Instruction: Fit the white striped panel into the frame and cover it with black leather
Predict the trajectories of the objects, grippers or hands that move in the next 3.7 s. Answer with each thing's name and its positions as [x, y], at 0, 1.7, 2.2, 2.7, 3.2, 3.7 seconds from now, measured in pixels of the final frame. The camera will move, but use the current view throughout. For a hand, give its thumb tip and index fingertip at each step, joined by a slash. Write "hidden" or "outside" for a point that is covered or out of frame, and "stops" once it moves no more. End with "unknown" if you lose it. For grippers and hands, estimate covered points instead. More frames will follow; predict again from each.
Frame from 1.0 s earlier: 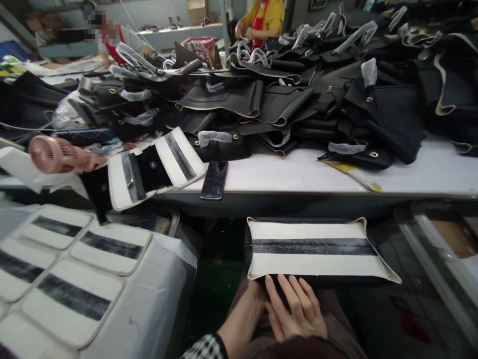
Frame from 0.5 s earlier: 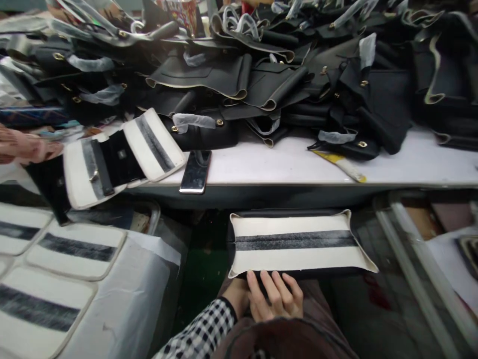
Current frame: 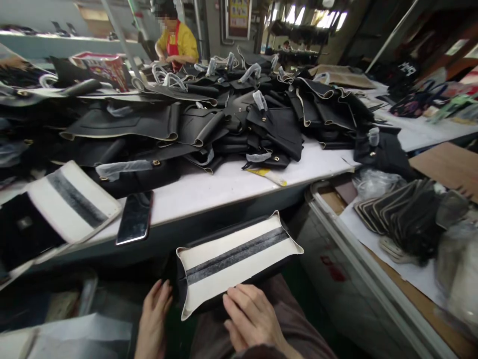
black bag frame with white striped panel: [238, 259] [272, 254] [260, 256] [247, 258] [249, 252] [251, 249]
yellow forked scraper: [267, 176] hidden hidden [316, 247] [315, 271] [307, 267]

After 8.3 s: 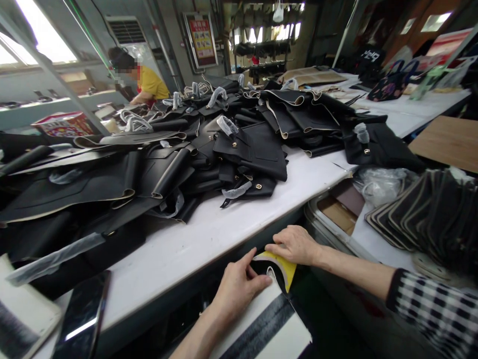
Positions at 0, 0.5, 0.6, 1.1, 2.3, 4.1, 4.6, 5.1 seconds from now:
black bag frame with white striped panel: [255, 334] [257, 332] [257, 332] [256, 338] [237, 355] hidden outside outside
yellow forked scraper: [284, 263] [280, 264] [279, 264] [281, 269] [302, 269] [162, 343] outside outside
left hand: [271, 279]/[256, 249] [268, 277]/[268, 277] [268, 276]/[267, 280] [268, 276]/[260, 288] [264, 277]/[268, 271] unknown
right hand: [267, 245]/[283, 253] [256, 251]/[272, 250] [255, 252]/[271, 250] [258, 252]/[273, 254] [303, 247]/[282, 269] [128, 352]/[161, 331] outside outside

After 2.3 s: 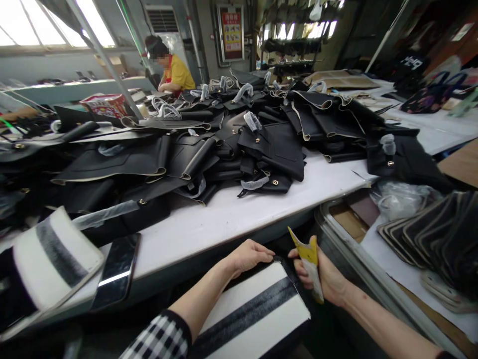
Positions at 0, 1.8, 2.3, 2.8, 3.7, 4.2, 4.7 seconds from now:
black bag frame with white striped panel: [245, 317] hidden [215, 326] [214, 333] [207, 339] [213, 338] [206, 350]
yellow forked scraper: [309, 261] [184, 296] [161, 309] [162, 309] [166, 308] [176, 308] [186, 317]
right hand: [313, 242]/[289, 259] [157, 296]/[182, 288] [122, 335]/[157, 306] [125, 340]/[155, 309] [127, 340]/[158, 308] [134, 335]/[167, 309] [154, 321]/[180, 311]

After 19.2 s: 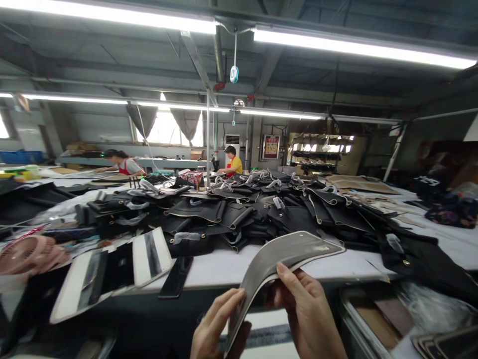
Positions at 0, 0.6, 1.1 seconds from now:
black leather panel with metal studs: [273, 264] outside outside
right hand: [278, 265]/[279, 296] [328, 333]/[323, 311] [304, 344]/[304, 334]

